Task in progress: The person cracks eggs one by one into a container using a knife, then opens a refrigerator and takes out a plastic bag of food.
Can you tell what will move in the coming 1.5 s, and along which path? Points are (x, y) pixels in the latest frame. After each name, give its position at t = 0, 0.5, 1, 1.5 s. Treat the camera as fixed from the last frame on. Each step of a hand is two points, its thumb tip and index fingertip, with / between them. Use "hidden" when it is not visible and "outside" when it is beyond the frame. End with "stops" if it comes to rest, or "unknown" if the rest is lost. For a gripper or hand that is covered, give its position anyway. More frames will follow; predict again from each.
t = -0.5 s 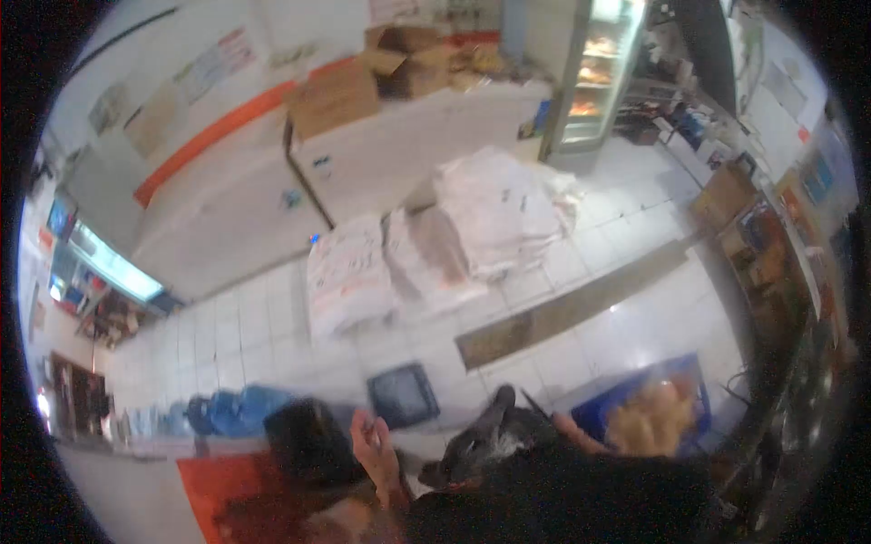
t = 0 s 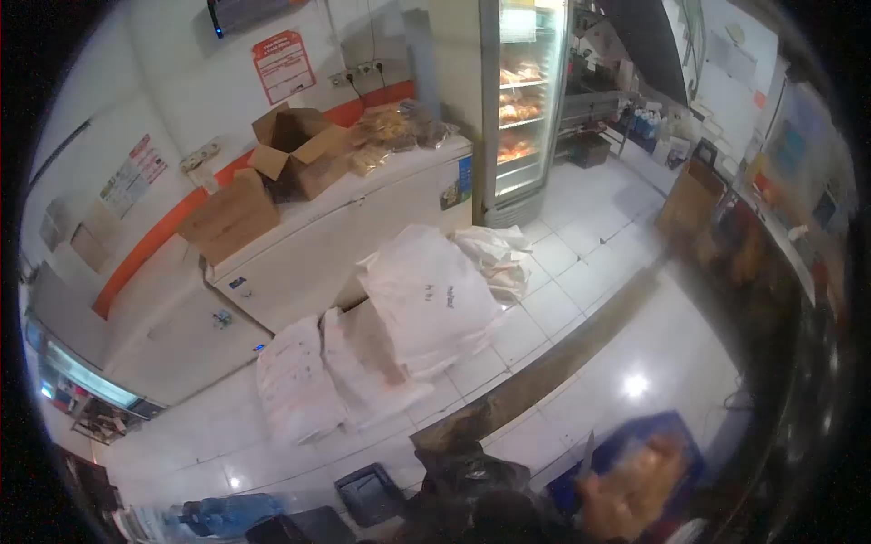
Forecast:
left hand: (410, 480)/(400, 476) (456, 268)/(437, 266) (521, 92)/(497, 89) (500, 68)/(483, 63)
right hand: (569, 476)/(573, 478) (635, 386)/(638, 391) (637, 234)/(640, 238) (613, 180)/(617, 183)

